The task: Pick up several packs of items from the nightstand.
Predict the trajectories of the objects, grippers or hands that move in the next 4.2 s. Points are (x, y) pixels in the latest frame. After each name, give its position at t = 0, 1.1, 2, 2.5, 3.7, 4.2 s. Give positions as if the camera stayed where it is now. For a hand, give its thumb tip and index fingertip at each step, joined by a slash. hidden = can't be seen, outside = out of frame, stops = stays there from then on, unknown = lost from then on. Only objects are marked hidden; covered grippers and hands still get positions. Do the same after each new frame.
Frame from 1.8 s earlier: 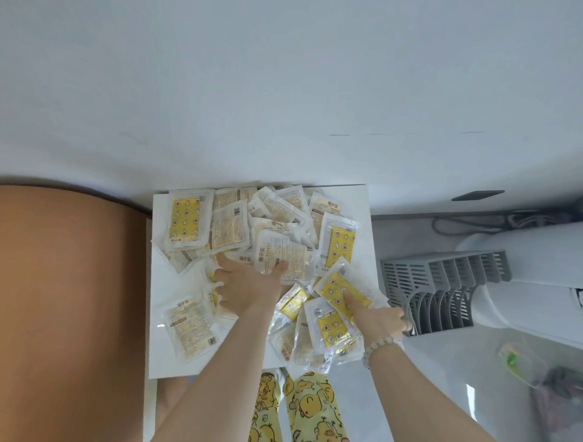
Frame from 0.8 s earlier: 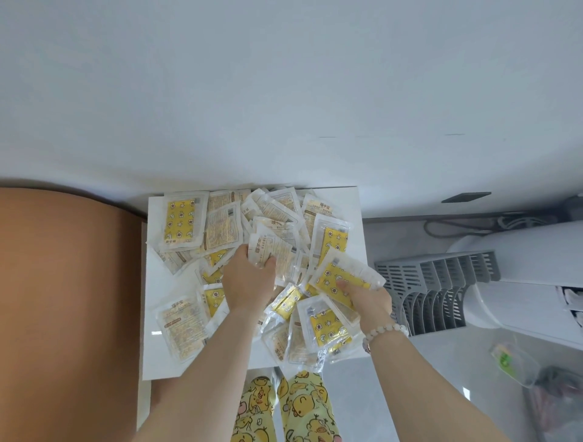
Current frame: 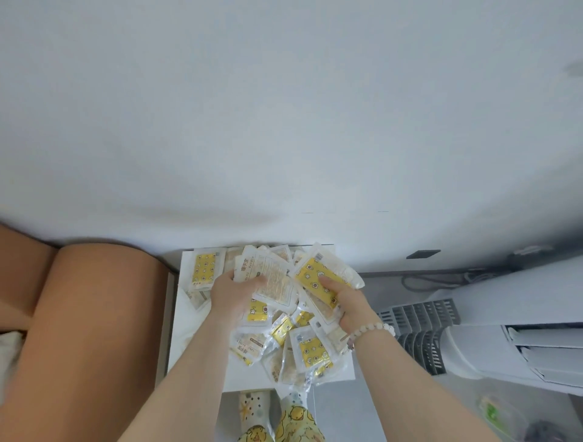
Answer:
bunch of white and yellow mask packs: (264, 283) (465, 433) hidden hidden hidden hidden
bunch of white and yellow mask packs: (323, 281) outside hidden hidden hidden hidden
left hand: (266, 275)/(259, 272) outside/(495, 438) unknown
right hand: (311, 278)/(319, 282) outside unknown

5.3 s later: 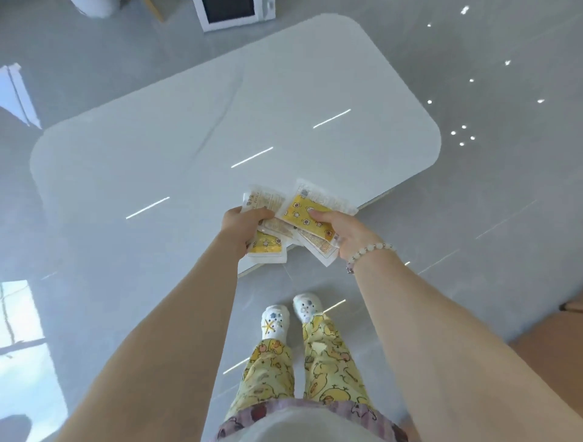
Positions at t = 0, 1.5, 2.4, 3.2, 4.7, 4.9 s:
bunch of white and yellow mask packs: (264, 226) (240, 236) (243, 252) (249, 245) (255, 276) (254, 280)
bunch of white and yellow mask packs: (312, 217) (283, 212) stops
left hand: (273, 215)/(266, 213) (238, 231)/(237, 229) (240, 247)/(240, 245) (246, 240)/(245, 238) (251, 271)/(248, 267) (251, 276)/(246, 272)
right hand: (302, 213)/(304, 221) (332, 244)/(340, 237) (299, 250)/(305, 242) (292, 264)/(296, 252) (268, 195)/(279, 175) (273, 210)/(291, 190)

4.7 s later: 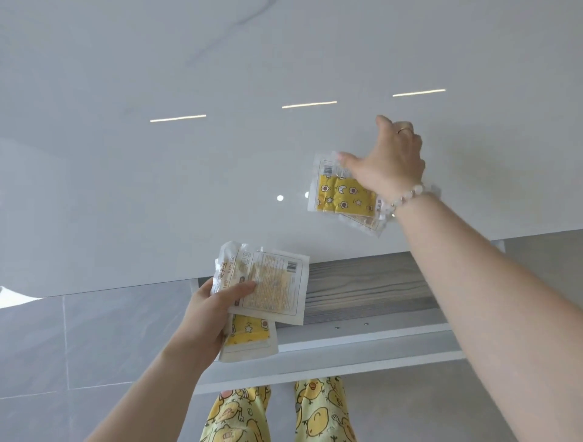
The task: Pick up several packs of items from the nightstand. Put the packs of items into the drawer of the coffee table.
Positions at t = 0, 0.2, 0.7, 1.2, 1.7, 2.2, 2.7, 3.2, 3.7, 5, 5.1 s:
bunch of white and yellow mask packs: (260, 296) (254, 302) (274, 315) (256, 317) (251, 297) (250, 292) (243, 302) (243, 302) hidden hidden hidden
bunch of white and yellow mask packs: (348, 193) (347, 198) (334, 237) (318, 315) (289, 292) (286, 295) (268, 311) hidden hidden hidden hidden
left hand: (256, 285)/(251, 274) (252, 290)/(246, 280) (270, 307)/(266, 295) (257, 313)/(249, 302) (257, 294)/(249, 293) (252, 289)/(231, 293) (194, 324)/(190, 317) unknown
right hand: (342, 150)/(377, 121) (337, 183)/(381, 158) (328, 213)/(351, 222) (319, 295)/(325, 309) (292, 278)/(302, 283) (291, 281)/(298, 282) (269, 313)/(268, 297) unknown

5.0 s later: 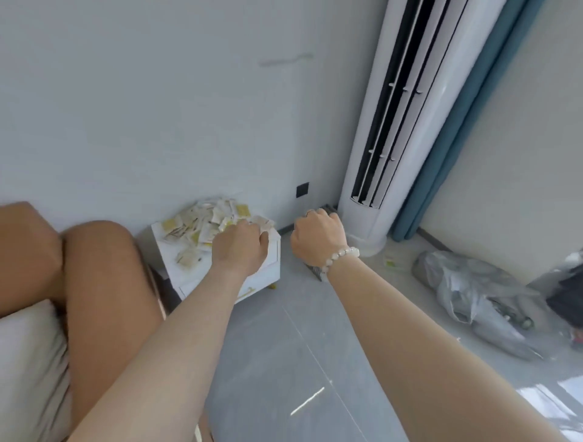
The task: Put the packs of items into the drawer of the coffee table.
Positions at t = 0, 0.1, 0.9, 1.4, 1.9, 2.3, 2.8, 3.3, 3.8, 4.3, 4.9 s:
bunch of yellow patterned mask packs: hidden hidden (226, 230) (226, 230) (226, 230) (226, 230) (227, 231) (224, 235) (221, 235) (208, 235) (203, 184)
bunch of white and yellow mask packs: hidden (252, 231) (252, 231) (252, 231) (252, 231) (252, 231) (254, 225) (255, 225) (253, 228) (248, 217) (236, 174)
left hand: (263, 227)/(253, 237) (249, 230)/(240, 240) (191, 170)/(188, 182) (195, 174)/(194, 183) (209, 197)/(206, 200) (229, 223)/(196, 227) (227, 229)/(205, 235) (220, 232)/(211, 237) (219, 232)/(211, 239) (204, 229)/(195, 237) (199, 175)/(190, 183)
right hand: (298, 225)/(300, 229) (282, 224)/(283, 229) (220, 166)/(225, 175) (229, 162)/(235, 171) (243, 190)/(251, 197) (239, 231)/(260, 212) (240, 234)/(256, 220) (251, 231)/(256, 220) (254, 235)/(255, 230) (249, 218)/(247, 215) (236, 175)/(238, 178)

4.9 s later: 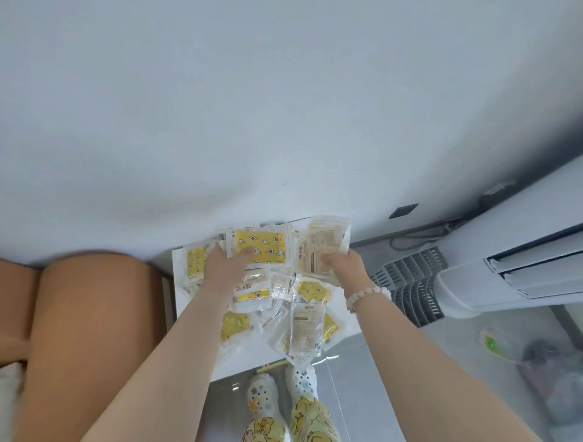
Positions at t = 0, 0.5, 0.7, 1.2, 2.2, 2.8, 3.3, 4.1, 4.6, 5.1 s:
bunch of yellow patterned mask packs: (256, 258) (311, 208) (342, 220) (498, 337) hidden hidden hidden hidden hidden hidden
bunch of white and yellow mask packs: (323, 246) (376, 226) (409, 254) (564, 411) hidden hidden hidden hidden hidden hidden
left hand: (253, 245)/(233, 244) (314, 193)/(307, 193) (350, 204)/(343, 206) (517, 335)/(509, 323) unknown
right hand: (325, 260)/(325, 254) (375, 226)/(381, 227) (413, 255)/(413, 255) (579, 417)/(571, 412) unknown

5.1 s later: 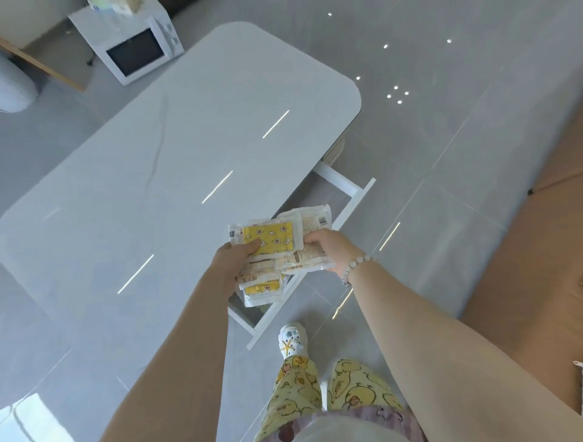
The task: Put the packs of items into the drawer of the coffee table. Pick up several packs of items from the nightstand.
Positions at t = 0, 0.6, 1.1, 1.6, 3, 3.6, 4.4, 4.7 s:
bunch of yellow patterned mask packs: (265, 251) (280, 251) (278, 252) (281, 251) (241, 265) hidden hidden hidden
bunch of white and yellow mask packs: (308, 237) (302, 232) (294, 236) (296, 236) hidden hidden hidden hidden
left hand: (262, 242)/(260, 241) (278, 248)/(276, 250) (274, 246)/(269, 252) (278, 248)/(263, 254) outside/(12, 305) unknown
right hand: (301, 242)/(296, 241) (293, 229)/(295, 237) (287, 243)/(292, 242) (290, 244)/(301, 233) (44, 248)/(56, 246) unknown

